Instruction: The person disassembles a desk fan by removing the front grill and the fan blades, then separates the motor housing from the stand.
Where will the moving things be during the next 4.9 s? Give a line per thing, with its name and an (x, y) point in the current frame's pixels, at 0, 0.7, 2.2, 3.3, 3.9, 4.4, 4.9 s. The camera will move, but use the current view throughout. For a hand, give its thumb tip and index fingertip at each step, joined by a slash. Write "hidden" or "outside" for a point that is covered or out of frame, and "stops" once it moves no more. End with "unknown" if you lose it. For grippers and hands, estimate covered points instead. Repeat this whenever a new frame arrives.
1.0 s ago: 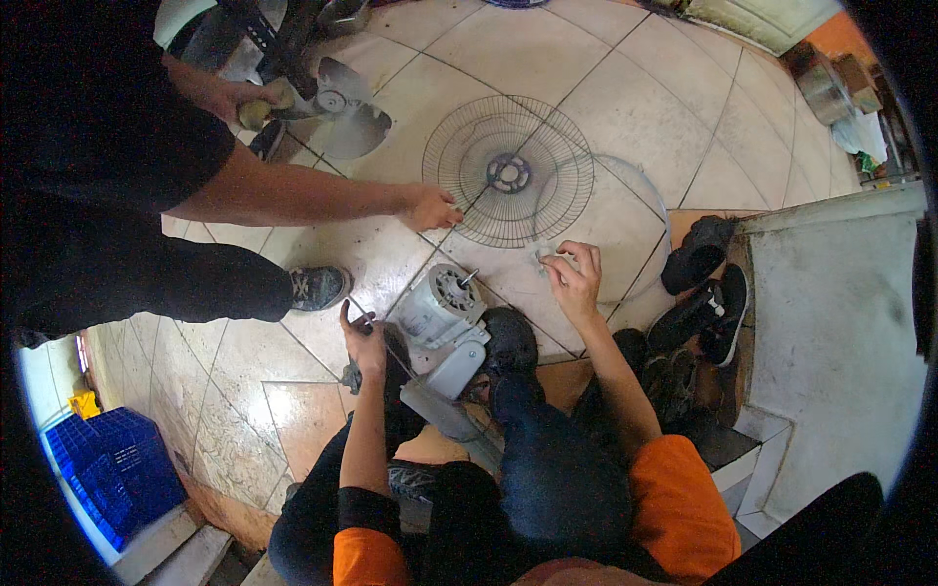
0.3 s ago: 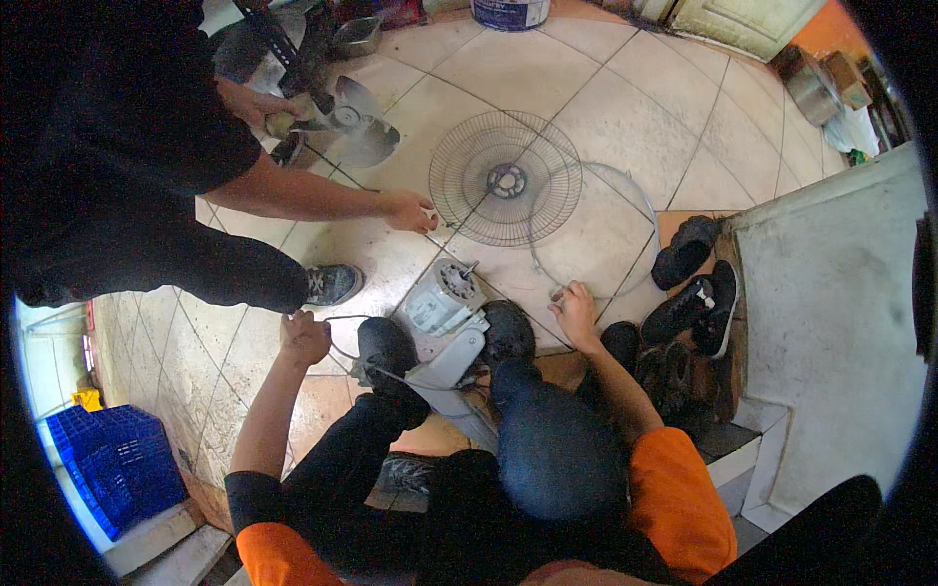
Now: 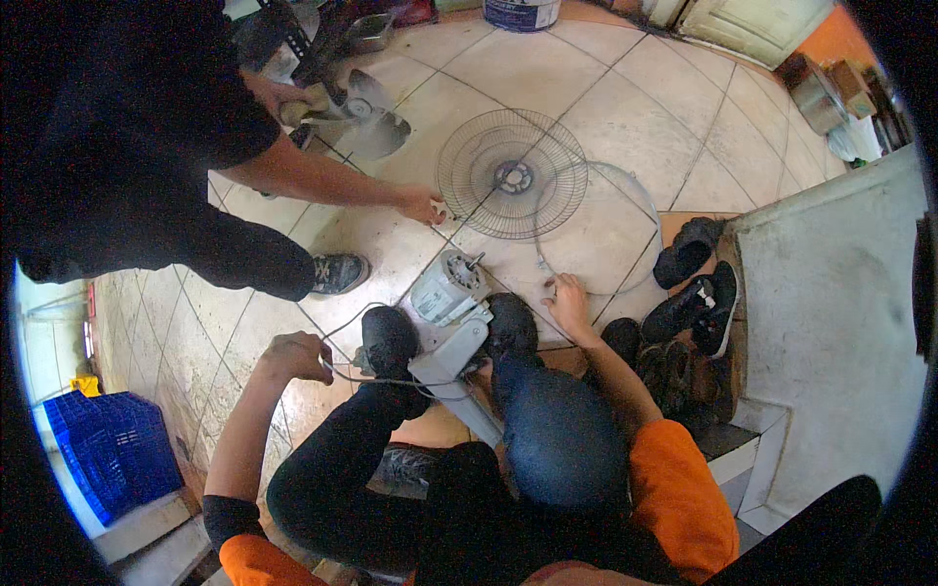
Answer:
small grey plastic fan nut: (550, 289) hidden hidden (546, 297) (529, 204) hidden hidden
grey power cord with black plug: (334, 366) (320, 412) (380, 370) (377, 334) (375, 334) (366, 380) (364, 384)
left hand: (330, 380)/(323, 363) (304, 345)/(288, 337) (390, 401)/(379, 355) (401, 386)/(390, 343) (394, 381)/(383, 335) (392, 357)/(378, 313) (385, 358)/(369, 315)
right hand: (543, 300)/(551, 286) (531, 317)/(522, 302) (546, 294)/(542, 267) (541, 310)/(546, 293) (514, 211)/(540, 196) (495, 303)/(472, 276) (443, 305)/(438, 260)

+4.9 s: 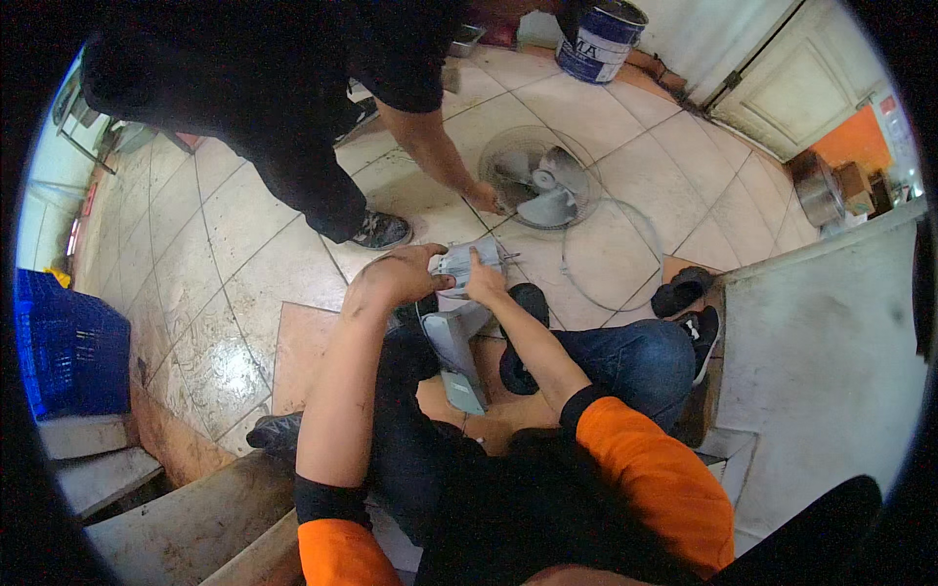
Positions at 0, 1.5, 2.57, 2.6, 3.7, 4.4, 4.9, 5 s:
grey fan motor with stand: (467, 293) (509, 258) (653, 219) (650, 224) (608, 261) (745, 371) stops
grey power cord with black plug: (419, 311) (463, 260) (667, 283) (664, 284) (607, 314) hidden hidden hidden
left hand: (454, 285)/(439, 252) (432, 267)/(407, 237) (423, 277)/(403, 245) (426, 277)/(407, 245) (460, 292)/(434, 266) (470, 150)/(440, 115) (453, 216)/(433, 150) (457, 179)/(452, 108)
right hand: (470, 285)/(475, 245) (519, 258)/(489, 262) (652, 223)/(640, 230) (649, 227)/(639, 234) (613, 261)/(599, 275) (648, 55)/(568, 39) (588, 95)/(550, 103) (562, 110)/(548, 130)

